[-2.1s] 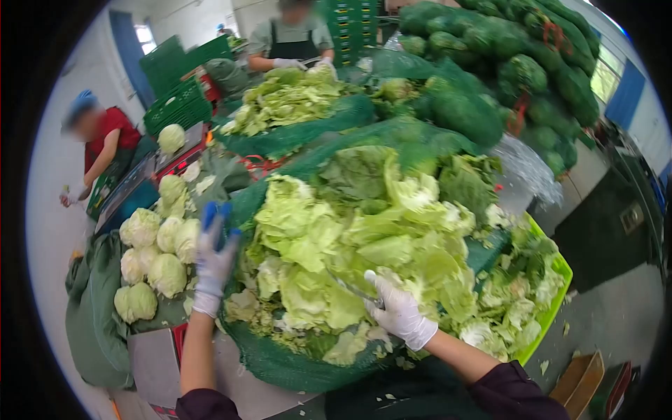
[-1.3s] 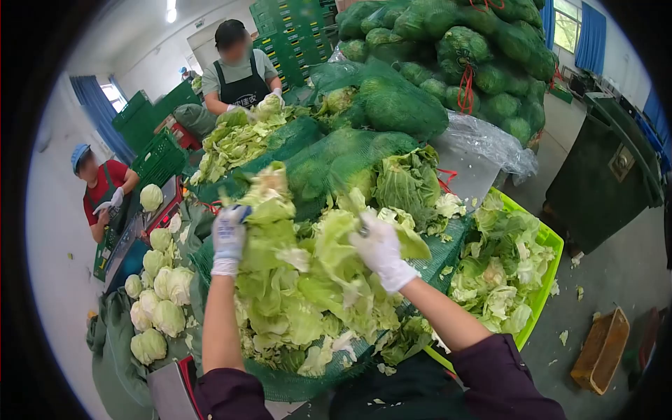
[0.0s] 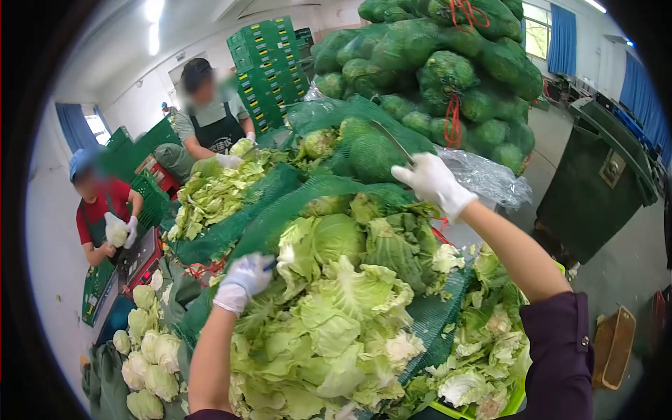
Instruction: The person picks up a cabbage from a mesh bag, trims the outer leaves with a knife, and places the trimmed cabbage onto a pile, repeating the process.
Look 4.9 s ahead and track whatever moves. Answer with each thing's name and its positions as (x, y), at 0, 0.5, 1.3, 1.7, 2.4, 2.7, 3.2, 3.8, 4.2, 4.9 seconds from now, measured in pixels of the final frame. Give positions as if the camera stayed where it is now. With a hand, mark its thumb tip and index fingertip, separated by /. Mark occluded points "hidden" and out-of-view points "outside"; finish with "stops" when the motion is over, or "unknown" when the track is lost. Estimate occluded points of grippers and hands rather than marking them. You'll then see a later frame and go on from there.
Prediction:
knife: (394, 145) (475, 230) (459, 267) (468, 277) (456, 272) (459, 361) (400, 377) (348, 383) (360, 380) (379, 375)
large cabbage: (399, 248) (427, 258) (417, 289) (424, 294) (416, 298) (395, 340) (325, 397) (331, 403) (305, 384) (347, 394)
bunch of loose cabbage leaves: (320, 331) (320, 331) (320, 331) (273, 332) (254, 338) stops
left hand: (271, 270)/(271, 258) (439, 306)/(459, 278) (257, 296)/(260, 269) (244, 325)/(245, 300) (417, 332)/(399, 307) (370, 390)/(341, 343) outside/(293, 403) outside/(319, 410) (275, 405)/(259, 375) (380, 412)/(347, 389)
right hand: (392, 172)/(412, 180) (464, 244)/(462, 242) (437, 293)/(446, 284) (442, 303)/(446, 290) (446, 288)/(443, 296) (427, 384)/(446, 342) (368, 417)/(376, 405) (376, 398)/(379, 391) (354, 393)/(354, 390) (408, 388)/(409, 385)

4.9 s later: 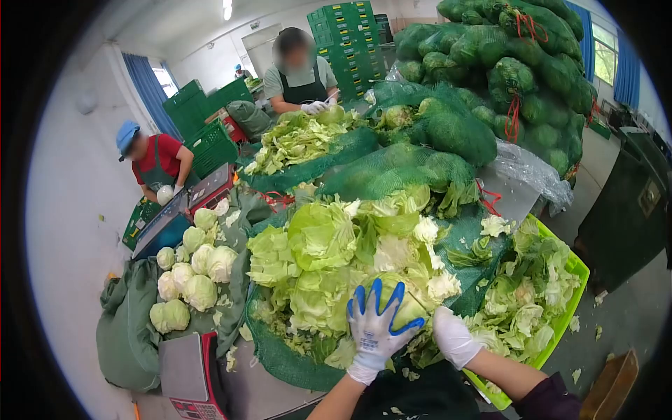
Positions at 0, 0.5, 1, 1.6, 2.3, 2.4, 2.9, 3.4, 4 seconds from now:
knife: (419, 303) (417, 291) (415, 278) (430, 235) (438, 226) (438, 225) hidden hidden (431, 285)
large cabbage: (391, 308) (401, 296) (375, 311) (367, 291) (401, 280) (413, 286) (406, 280) (395, 298) (417, 281)
left hand: (419, 319)/(401, 284) (416, 300)/(400, 265) (373, 317)/(345, 287) (350, 309)/(325, 270) (417, 298)/(403, 262) (418, 309)/(406, 274) (414, 288)/(401, 253) (394, 304)/(375, 278) (400, 278)/(396, 261)
right hand: (441, 321)/(441, 320) (432, 314)/(432, 310) (414, 304)/(415, 305) (409, 264)/(413, 263) (425, 258)/(434, 242) (443, 233)/(451, 233) (429, 290)/(450, 264) (451, 239)/(456, 243) (445, 296)/(456, 267)

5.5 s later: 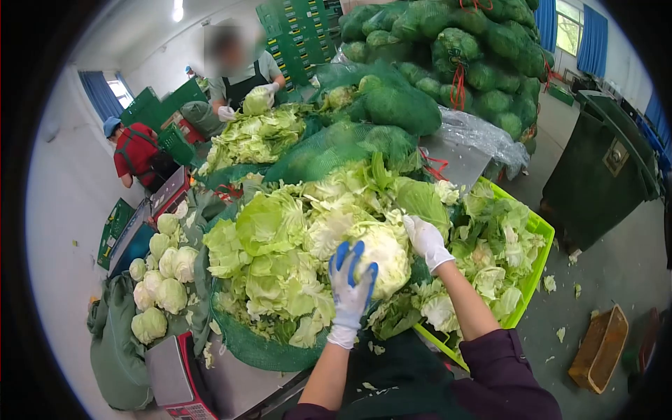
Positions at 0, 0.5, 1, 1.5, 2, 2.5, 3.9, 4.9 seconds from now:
knife: hidden (402, 208) (394, 220) (384, 235) (373, 252) hidden hidden (357, 233)
large cabbage: (376, 258) (379, 256) (379, 260) (379, 265) (343, 265) (365, 247) (334, 271) (330, 274)
left hand: (374, 268)/(361, 247) (372, 265)/(362, 245) (376, 265)/(363, 244) (377, 279)/(367, 257) (336, 286)/(324, 268) (362, 242)/(348, 222) (338, 293)/(316, 256) (320, 284)/(308, 267)
right hand: (404, 219)/(408, 221) (392, 215)/(411, 205) (406, 227)/(415, 222) (384, 229)/(412, 213) (352, 285)/(379, 260) (396, 229)/(400, 222) (394, 200)/(416, 191) (357, 250)/(365, 248)

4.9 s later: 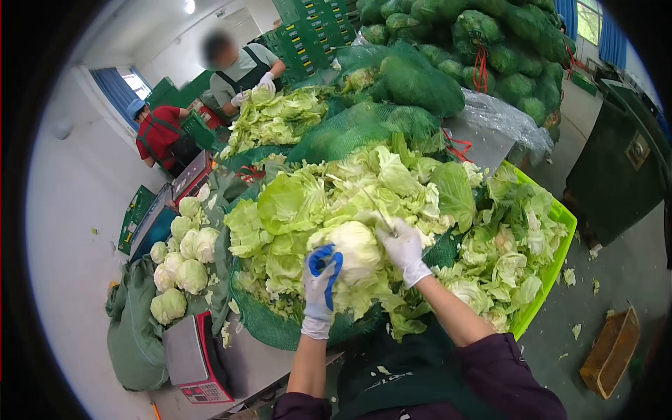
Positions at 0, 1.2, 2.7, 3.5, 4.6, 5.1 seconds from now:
knife: (379, 212) (370, 182) (411, 180) (341, 197) (316, 249) (350, 220)
large cabbage: (350, 253) (386, 243) (329, 238) (310, 267) (290, 276) (166, 248)
left hand: (339, 263)/(328, 246) (406, 258)/(386, 220) (313, 249)/(304, 218) (279, 292)/(301, 263) (310, 292)/(280, 275) (152, 260)/(160, 244)
right hand: (378, 229)/(387, 227) (380, 200)/(392, 189) (397, 202)/(396, 206) (338, 223)/(347, 225) (309, 266)/(311, 258) (355, 235)/(353, 215)

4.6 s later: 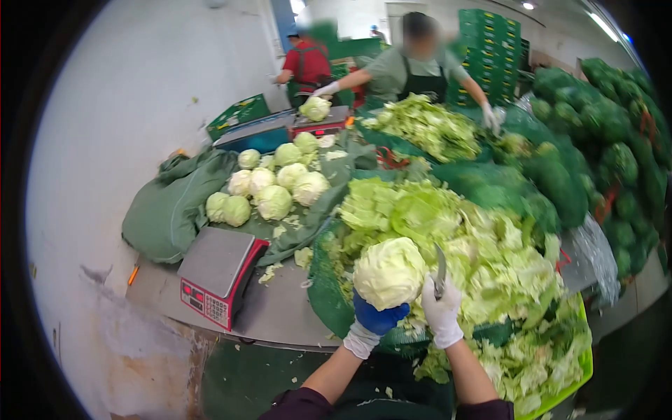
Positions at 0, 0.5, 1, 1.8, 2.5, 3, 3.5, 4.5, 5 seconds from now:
knife: (440, 271) (457, 260) (451, 259) (559, 257) (542, 205) (533, 209) (524, 212) (477, 237) hidden
large cabbage: (388, 273) (271, 164) (282, 156) stops
small cabbage: hidden hidden hidden (509, 203) (509, 203) (509, 203) (500, 205) (456, 265) (457, 270)
green mesh bag: (494, 189) (494, 189) (494, 189) (509, 192) (529, 186) (528, 168) (504, 171) stops
left hand: (406, 301)/(392, 270) (251, 163)/(267, 155) (279, 147)/(281, 143) (471, 174)/(473, 162) (529, 170)/(535, 166) (510, 146)/(513, 139) (490, 185)/(481, 186) (449, 262)/(446, 236) (459, 304)/(464, 268)
right hand: (425, 280)/(429, 274) (453, 274)/(463, 258) (450, 271)/(459, 253) (549, 269)/(555, 269) (562, 210)/(563, 210) (578, 208)/(580, 214) (512, 212)/(514, 227) (473, 254)/(484, 245) (489, 229)/(490, 228)

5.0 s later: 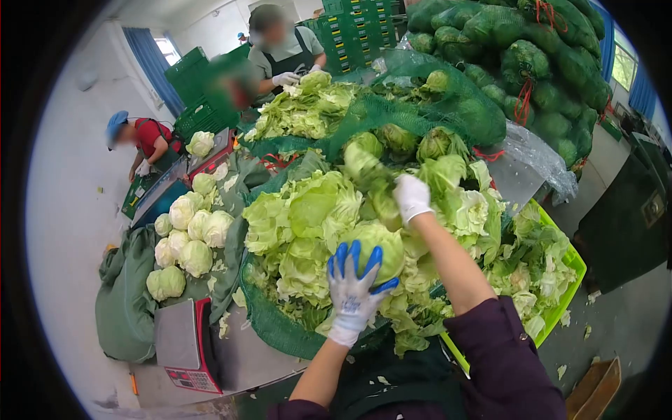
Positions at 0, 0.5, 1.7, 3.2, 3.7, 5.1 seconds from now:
knife: hidden hidden (367, 250) (393, 223) hidden (417, 215)
small cabbage: (372, 252) (346, 268) (331, 279) (379, 231) (383, 239) (393, 235)
left hand: (392, 284)/(375, 248) (358, 272)/(329, 235) (318, 301)/(297, 264) (379, 230)/(359, 202) (389, 246)/(364, 220) (398, 247)/(379, 210)
right hand: (396, 188)/(398, 186) (397, 246)/(398, 228) (360, 268)/(368, 271) (401, 237)/(423, 218) (408, 220)/(415, 218) (415, 235)/(428, 209)

